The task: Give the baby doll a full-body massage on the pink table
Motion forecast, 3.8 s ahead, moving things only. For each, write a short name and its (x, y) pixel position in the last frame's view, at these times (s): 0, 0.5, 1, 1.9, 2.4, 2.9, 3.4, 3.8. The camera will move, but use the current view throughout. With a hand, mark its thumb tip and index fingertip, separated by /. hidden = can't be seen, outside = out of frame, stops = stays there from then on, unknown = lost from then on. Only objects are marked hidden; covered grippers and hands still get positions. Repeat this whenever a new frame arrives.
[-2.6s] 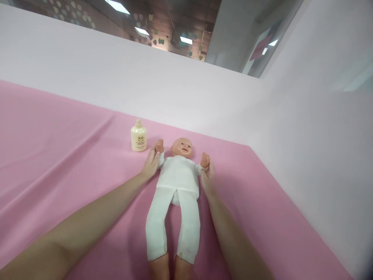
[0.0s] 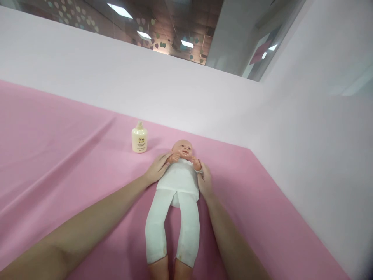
left hand: (169, 161)/(173, 153) (145, 148)/(146, 146) (145, 148)/(146, 145) (172, 164)/(176, 156) (151, 149)/(151, 143) (143, 149)/(146, 145) (163, 154)/(164, 147) (170, 163)/(176, 155)
right hand: (199, 172)/(198, 158) (211, 169)/(219, 159) (213, 169)/(221, 162) (197, 174)/(190, 161) (205, 168)/(211, 156) (215, 170)/(223, 161) (202, 170)/(205, 156) (198, 174)/(191, 161)

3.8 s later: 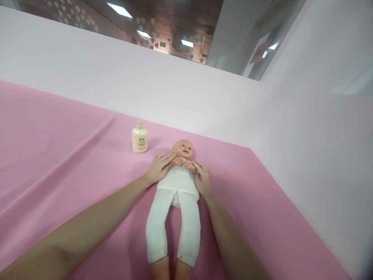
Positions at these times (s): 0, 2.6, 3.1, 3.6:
left hand: (171, 163)/(176, 155) (177, 171)/(186, 168) (162, 154)/(159, 145) (152, 149)/(149, 143)
right hand: (198, 174)/(191, 161) (185, 170)/(182, 161) (211, 165)/(218, 158) (214, 166)/(221, 158)

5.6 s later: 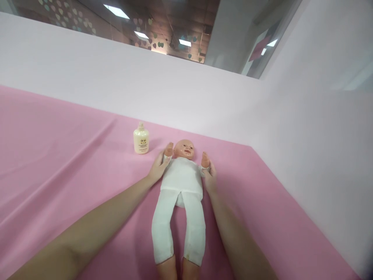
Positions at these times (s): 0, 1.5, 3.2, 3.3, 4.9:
left hand: (169, 156)/(169, 148) (162, 152)/(162, 147) (161, 153)/(162, 146) (166, 155)/(166, 150) (156, 151)/(158, 146)
right hand: (203, 168)/(205, 156) (207, 167)/(214, 155) (211, 167)/(219, 156) (207, 167)/(213, 156) (212, 168)/(219, 156)

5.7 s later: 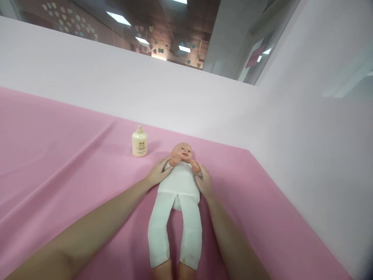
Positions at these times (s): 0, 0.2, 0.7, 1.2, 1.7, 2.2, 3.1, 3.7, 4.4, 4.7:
left hand: (172, 166)/(174, 158) (170, 162)/(169, 152) (164, 159)/(164, 149) (166, 162)/(162, 148) (175, 178)/(173, 173) (166, 162)/(164, 147) (166, 163)/(161, 148) (174, 173)/(172, 169) (165, 162)/(163, 149) (165, 162)/(164, 155)
right hand: (197, 174)/(195, 160) (197, 170)/(202, 157) (200, 169)/(202, 161) (201, 168)/(211, 159) (189, 179)/(192, 178) (201, 169)/(205, 157) (200, 170)/(208, 158) (191, 176)/(190, 169) (199, 170)/(205, 159) (201, 171)/(204, 158)

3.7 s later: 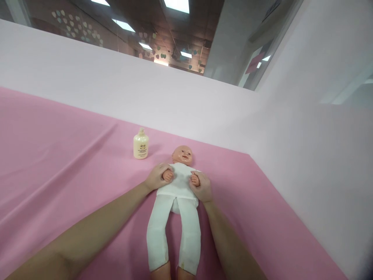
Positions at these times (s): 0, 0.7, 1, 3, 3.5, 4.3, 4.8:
left hand: (174, 176)/(172, 172) (165, 164)/(164, 152) (165, 165)/(164, 158) (163, 163)/(163, 152) (164, 164)/(162, 156) (172, 178)/(171, 174) (169, 166)/(166, 153)
right hand: (191, 179)/(189, 172) (199, 173)/(204, 162) (200, 175)/(204, 162) (201, 172)/(206, 162) (201, 173)/(203, 164) (193, 179)/(193, 174) (200, 173)/(206, 161)

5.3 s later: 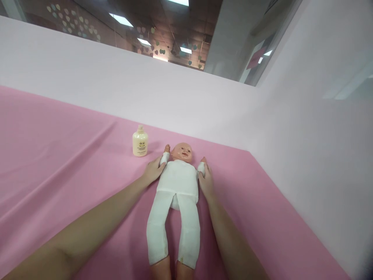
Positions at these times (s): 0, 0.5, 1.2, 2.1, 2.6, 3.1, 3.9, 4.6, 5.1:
left hand: (165, 161)/(167, 155) (167, 162)/(164, 151) (171, 167)/(170, 159) (163, 161)/(163, 153) (168, 163)/(162, 148) (171, 170)/(171, 163) (163, 160)/(165, 152) (164, 164)/(163, 153) (171, 170)/(166, 165)

